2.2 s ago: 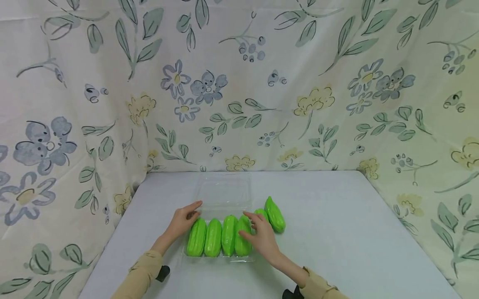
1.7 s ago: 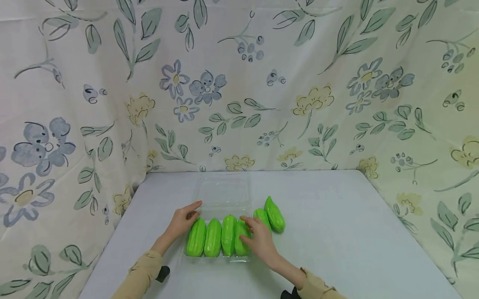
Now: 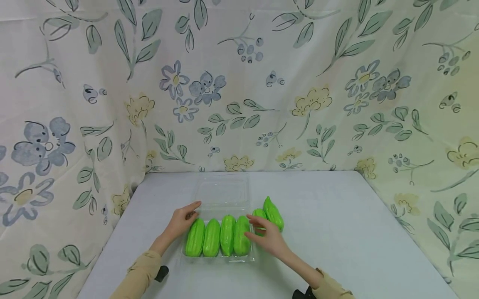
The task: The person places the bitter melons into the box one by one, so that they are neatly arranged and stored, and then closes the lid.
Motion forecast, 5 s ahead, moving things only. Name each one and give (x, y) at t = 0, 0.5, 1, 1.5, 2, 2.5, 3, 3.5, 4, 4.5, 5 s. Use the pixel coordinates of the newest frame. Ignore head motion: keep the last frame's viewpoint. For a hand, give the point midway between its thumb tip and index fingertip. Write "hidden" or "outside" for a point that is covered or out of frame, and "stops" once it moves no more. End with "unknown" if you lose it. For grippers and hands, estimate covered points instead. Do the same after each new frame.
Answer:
right hand: (245, 226) (256, 218) (267, 205) (272, 198) (269, 206) (268, 210) (269, 211) (270, 211) (277, 204) (278, 199) (273, 201)

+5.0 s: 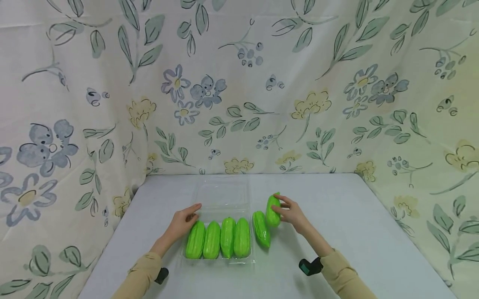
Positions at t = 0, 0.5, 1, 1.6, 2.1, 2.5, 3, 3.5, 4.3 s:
green bitter melon: (273, 210) (266, 212) (257, 215) (242, 222) (230, 228) (220, 230) (213, 233) (206, 235) (202, 237)
right hand: (273, 203) (266, 203) (256, 207) (240, 213) (228, 219) (217, 220) (209, 224) (203, 225) (198, 231)

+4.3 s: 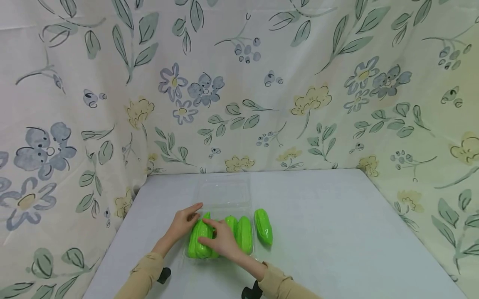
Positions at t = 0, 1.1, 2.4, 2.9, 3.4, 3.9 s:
right hand: (199, 230) (199, 230) (204, 226) (209, 223) (220, 218) (233, 209)

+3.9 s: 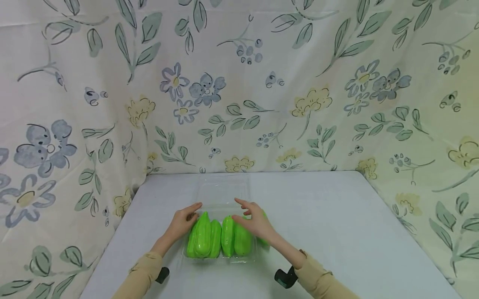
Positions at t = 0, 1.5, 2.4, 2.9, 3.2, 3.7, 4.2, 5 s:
right hand: (233, 209) (259, 212) (256, 219) stops

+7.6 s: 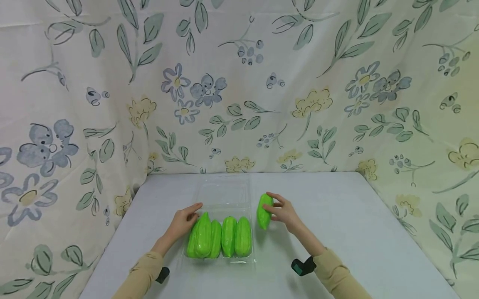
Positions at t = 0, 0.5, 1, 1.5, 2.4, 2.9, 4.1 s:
green bitter melon: (264, 212) (257, 215) (252, 218) (244, 222) (238, 229) (235, 232) (232, 235)
right hand: (265, 201) (258, 203) (253, 206) (244, 209) (235, 215) (230, 219) (230, 227)

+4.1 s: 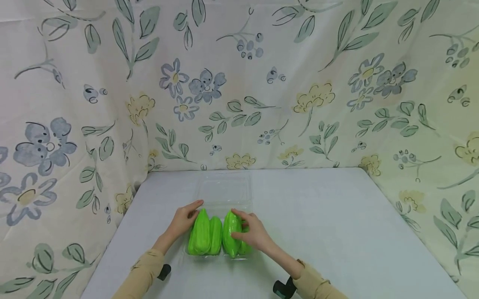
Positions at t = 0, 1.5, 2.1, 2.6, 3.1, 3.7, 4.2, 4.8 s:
clear plastic box with hinged lid: (222, 220) (222, 220) (222, 220) (222, 220) (222, 220) (223, 219) (228, 218) (235, 225)
left hand: (199, 207) (199, 207) (200, 207) (200, 207) (193, 197) (194, 197) (197, 196) (201, 207)
right hand: (230, 225) (233, 221) (234, 221) (234, 222) (242, 212) (253, 199) (261, 195) (268, 205)

